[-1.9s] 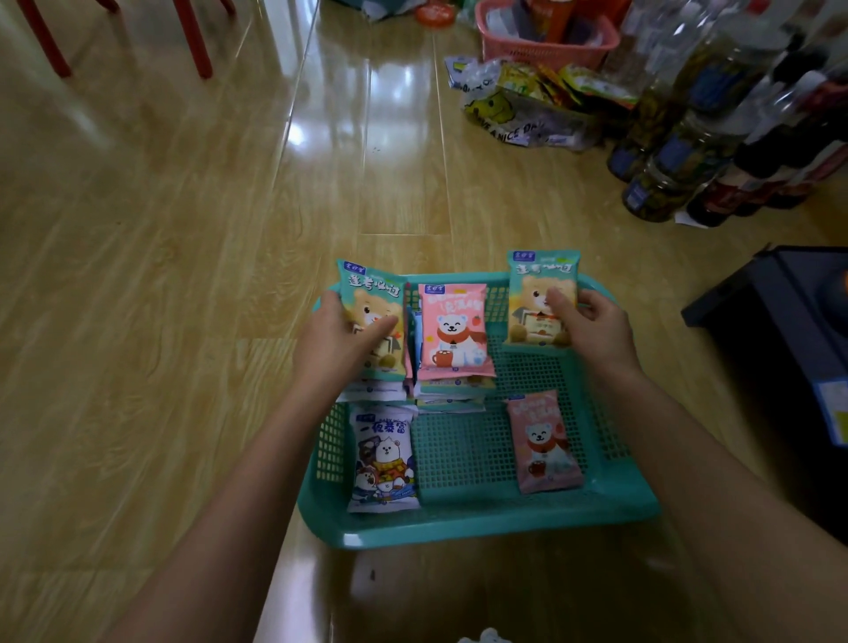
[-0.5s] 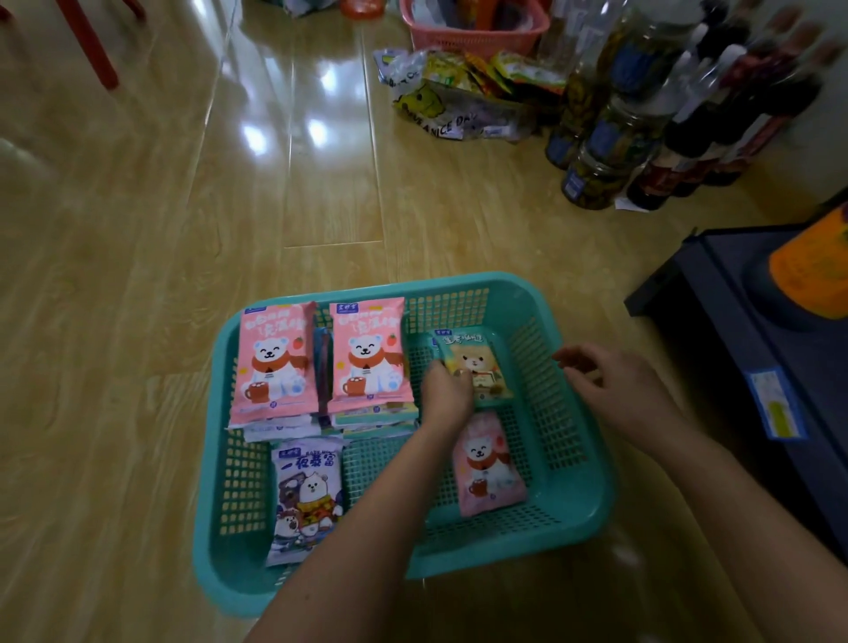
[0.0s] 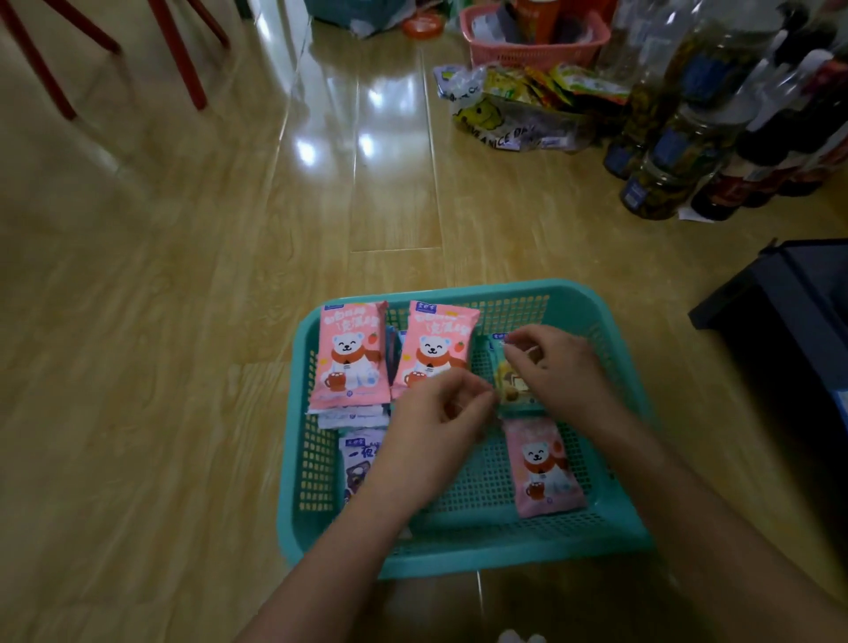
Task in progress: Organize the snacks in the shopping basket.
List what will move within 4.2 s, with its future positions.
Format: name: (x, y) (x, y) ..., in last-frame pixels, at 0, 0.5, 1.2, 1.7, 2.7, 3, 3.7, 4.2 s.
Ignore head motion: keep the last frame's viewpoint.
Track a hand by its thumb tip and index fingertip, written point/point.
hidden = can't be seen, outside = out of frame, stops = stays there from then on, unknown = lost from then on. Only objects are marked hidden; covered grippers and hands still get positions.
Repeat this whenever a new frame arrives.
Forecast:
pink polar bear packet: (351, 355) (355, 347) (387, 403) (540, 484) (510, 480) stops
pink polar bear packet: (436, 347) (431, 350) (545, 392) (583, 487) hidden hidden hidden hidden
blue bear and rabbit packet: hidden hidden (343, 366) (343, 366) (347, 365) (353, 360) (401, 475) (442, 490)
green bear packet: hidden hidden (441, 383) (441, 383) (423, 367) (424, 369) (520, 368) (516, 368)
left hand: (491, 392)/(500, 401) (397, 354)/(343, 350) (382, 397)/(395, 389) (523, 481)/(520, 477) (378, 372)/(327, 354) (379, 362)/(335, 361) (398, 472)/(411, 450) (441, 491)/(434, 489)
right hand: (502, 341)/(502, 335) (414, 359)/(469, 330) (553, 387)/(548, 386) (567, 422)/(587, 399) (414, 367)/(475, 338) (415, 368)/(468, 348) (535, 352)/(554, 349) (514, 329)/(520, 318)

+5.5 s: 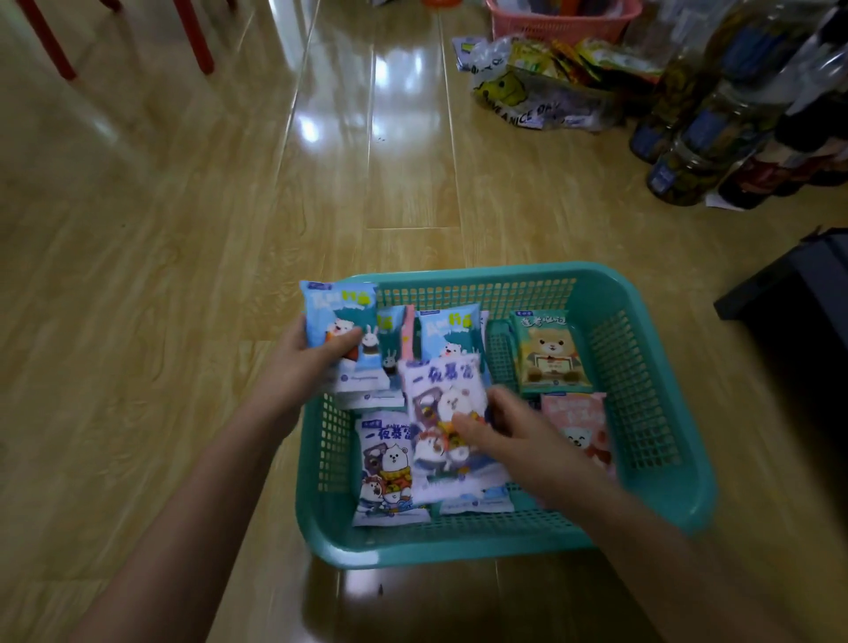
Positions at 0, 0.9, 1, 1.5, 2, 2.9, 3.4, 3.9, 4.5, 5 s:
blue bear and rabbit packet: (344, 335) (446, 465) (462, 470) (480, 464) (480, 464) hidden hidden hidden hidden hidden
purple cartoon packet: (450, 427) (386, 485) stops
blue bear and rabbit packet: (386, 353) (386, 353) (386, 353) (386, 353) (382, 349) (391, 403) (491, 469) (495, 458) stops
blue bear and rabbit packet: (452, 334) (452, 334) (452, 334) (452, 334) (447, 353) (479, 469) hidden hidden hidden hidden
pink polar bear packet: hidden hidden hidden hidden hidden (386, 353) (386, 353) (386, 353) (396, 348) (339, 314)
purple cartoon packet: hidden hidden hidden hidden hidden (459, 354) (459, 354) (459, 354) (457, 353) (476, 321)
left hand: (359, 332)/(353, 319) (445, 469)/(442, 454) (464, 477)/(456, 464) (458, 413)/(439, 433) (402, 356)/(357, 328) (381, 389)/(382, 392) (490, 462)/(460, 470) (423, 365)/(387, 364) (414, 360)/(377, 346) (357, 323)/(336, 308)
right hand: (448, 413)/(450, 418) (522, 403)/(510, 399) (540, 390)/(528, 385) (464, 356)/(481, 345) (432, 359)/(486, 325) (488, 454)/(519, 475) (542, 370)/(547, 378) (462, 351)/(492, 349) (434, 363)/(482, 351) (467, 316)/(483, 312)

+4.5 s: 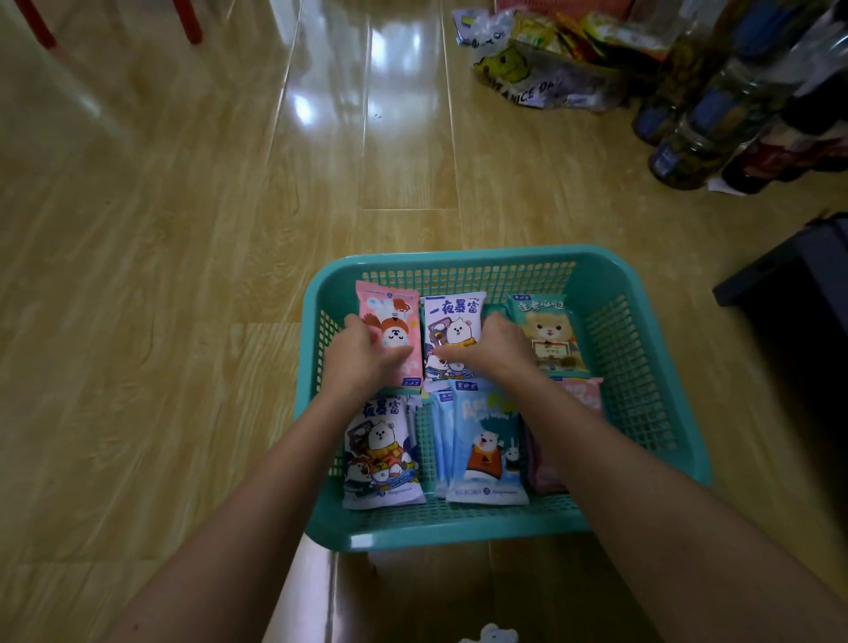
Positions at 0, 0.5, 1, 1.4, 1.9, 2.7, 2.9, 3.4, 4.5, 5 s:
pink polar bear packet: (391, 331) (333, 294) (289, 336) (347, 350) (585, 432) stops
purple cartoon packet: (453, 337) (473, 303) (369, 447) (387, 450) stops
green bear packet: hidden (390, 349) (390, 349) (390, 349) (390, 349) (390, 349) (390, 349) (388, 336) (497, 316) (558, 312)
green bear packet: hidden (452, 349) (452, 349) (452, 349) (452, 349) (452, 349) (452, 349) (447, 343) (552, 329) hidden
left hand: (409, 344)/(372, 330) (350, 304)/(329, 289) (305, 344)/(281, 328) (334, 353)/(337, 350) (580, 439)/(569, 431) (404, 338)/(393, 329) (393, 349)/(350, 334) (406, 353)/(362, 339) (483, 322)/(480, 323) (548, 316)/(519, 319)
right hand: (429, 347)/(478, 335) (464, 298)/(481, 295) (365, 451)/(401, 411) (394, 434)/(414, 421) (674, 384)/(672, 376) (520, 333)/(518, 324) (460, 335)/(477, 329) (430, 360)/(483, 331) (581, 304)/(595, 308) (640, 287)/(628, 281)

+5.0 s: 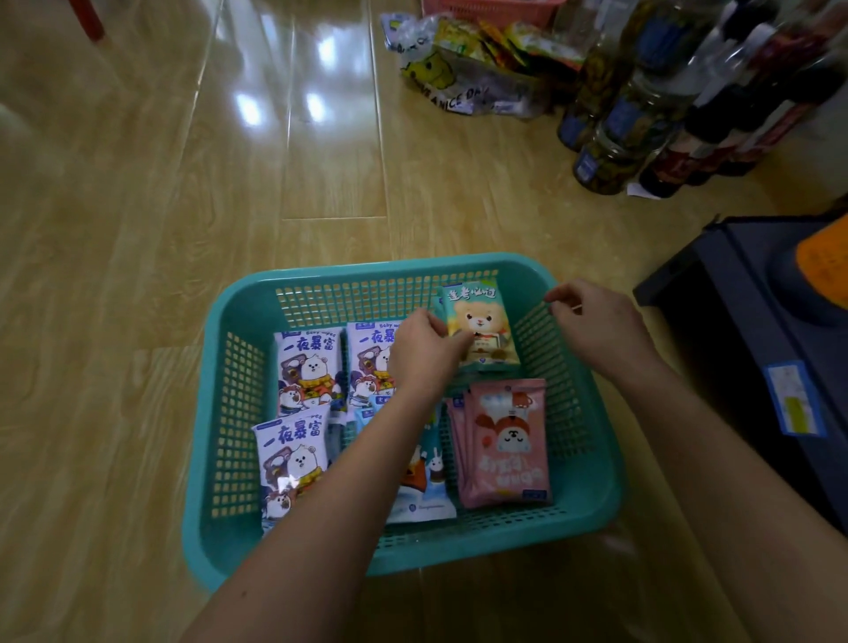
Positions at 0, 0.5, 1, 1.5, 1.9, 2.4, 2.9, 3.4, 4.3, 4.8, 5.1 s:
purple cartoon packet: (310, 371) (310, 371) (309, 364) (263, 370) (292, 480) hidden hidden hidden hidden hidden hidden
purple cartoon packet: (374, 362) (374, 362) (374, 361) (390, 320) (377, 388) (299, 472) (291, 479) stops
pink polar bear packet: hidden hidden hidden hidden (295, 371) (295, 371) (295, 371) (323, 361) (287, 315) (317, 397) (436, 434)
blue bear and rabbit packet: hidden hidden hidden (344, 373) (344, 373) (344, 373) (344, 373) (367, 358) (391, 326) (399, 485) (409, 474)
left hand: (470, 327)/(442, 330) (323, 362)/(287, 345) (333, 378)/(305, 363) (289, 379)/(277, 362) (312, 473)/(284, 459) (192, 431)/(188, 443) (251, 373)/(252, 375) (340, 379)/(294, 354) (309, 322)/(270, 296) (309, 379)/(307, 379) (420, 428)/(420, 418)
right hand: (554, 295)/(544, 288) (393, 318)/(400, 313) (364, 360)/(410, 324) (394, 297)/(404, 301) (377, 359)/(383, 356) (304, 450)/(321, 435) (309, 401)/(345, 397) (359, 373)/(407, 344) (402, 319)/(422, 311) (403, 463)/(439, 465) (508, 411)/(525, 429)

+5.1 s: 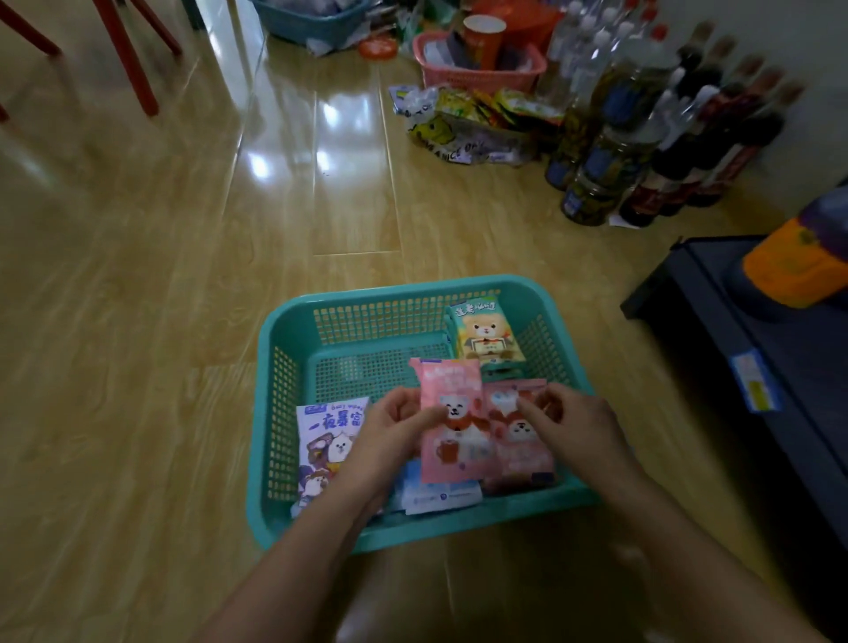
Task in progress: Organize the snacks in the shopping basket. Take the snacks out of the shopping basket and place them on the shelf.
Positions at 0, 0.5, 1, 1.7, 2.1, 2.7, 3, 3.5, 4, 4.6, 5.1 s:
teal plastic basket: (417, 408) (417, 408) (417, 408) (423, 341) hidden hidden hidden hidden hidden hidden hidden
green bear packet: (484, 333) (484, 333) (484, 333) (503, 266) hidden hidden hidden hidden hidden hidden hidden
purple cartoon packet: (330, 451) (330, 451) (330, 451) (304, 395) hidden hidden hidden hidden hidden hidden hidden
pink polar bear packet: (454, 419) (522, 431) (519, 431) (541, 381) hidden hidden hidden hidden hidden hidden hidden
blue bear and rabbit packet: (440, 488) (440, 488) (440, 488) (431, 387) hidden hidden hidden hidden hidden hidden hidden
left hand: (442, 411)/(441, 404) (513, 412)/(492, 393) (285, 405)/(234, 378) (242, 394)/(263, 375) unknown
right hand: (513, 398)/(529, 412) (583, 396)/(588, 405) (564, 385)/(575, 353) (605, 320)/(596, 318) unknown

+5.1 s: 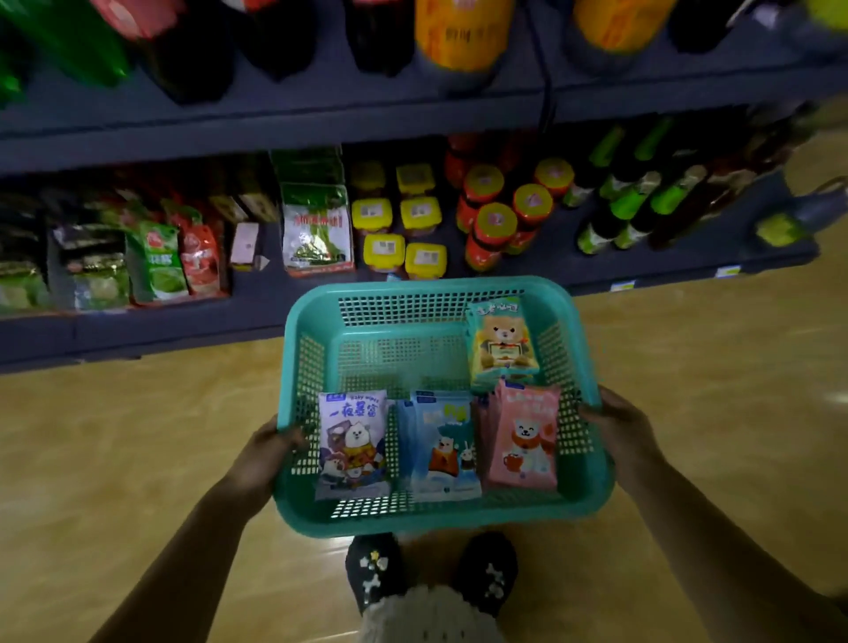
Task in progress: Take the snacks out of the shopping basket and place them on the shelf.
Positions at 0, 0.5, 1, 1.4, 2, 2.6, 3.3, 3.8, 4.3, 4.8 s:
teal plastic basket: (441, 404) (422, 410) (424, 414) (425, 420) (425, 420) (425, 420) (425, 420) (425, 420) hidden hidden
green bear packet: (502, 339) (458, 373) (453, 380) (449, 379) (449, 379) (449, 379) (449, 379) hidden hidden hidden
purple cartoon packet: (352, 444) (370, 436) (380, 440) (379, 440) hidden hidden hidden hidden hidden hidden
pink polar bear packet: (525, 436) (475, 429) (471, 430) (471, 433) (471, 433) (471, 433) (471, 433) hidden hidden hidden
blue bear and rabbit packet: (444, 447) (425, 434) (426, 436) (434, 442) (434, 442) (434, 442) (434, 442) hidden hidden hidden
stack of purple cartoon packets: hidden hidden hidden hidden (405, 412) (441, 413) (399, 324) hidden hidden hidden
stack of purple cartoon packets: hidden hidden hidden hidden (379, 442) (389, 436) outside hidden hidden hidden
left hand: (299, 444)/(319, 428) (339, 433)/(348, 426) (350, 435)/(358, 435) (341, 406)/(349, 402) (367, 436)/(367, 425) (403, 437)/(384, 432) outside/(3, 341) unknown
right hand: (564, 399)/(571, 384) (497, 416)/(501, 400) (488, 411)/(494, 402) (381, 426)/(381, 402) (400, 418)/(407, 401) (435, 398)/(433, 396) (378, 302)/(361, 261) unknown

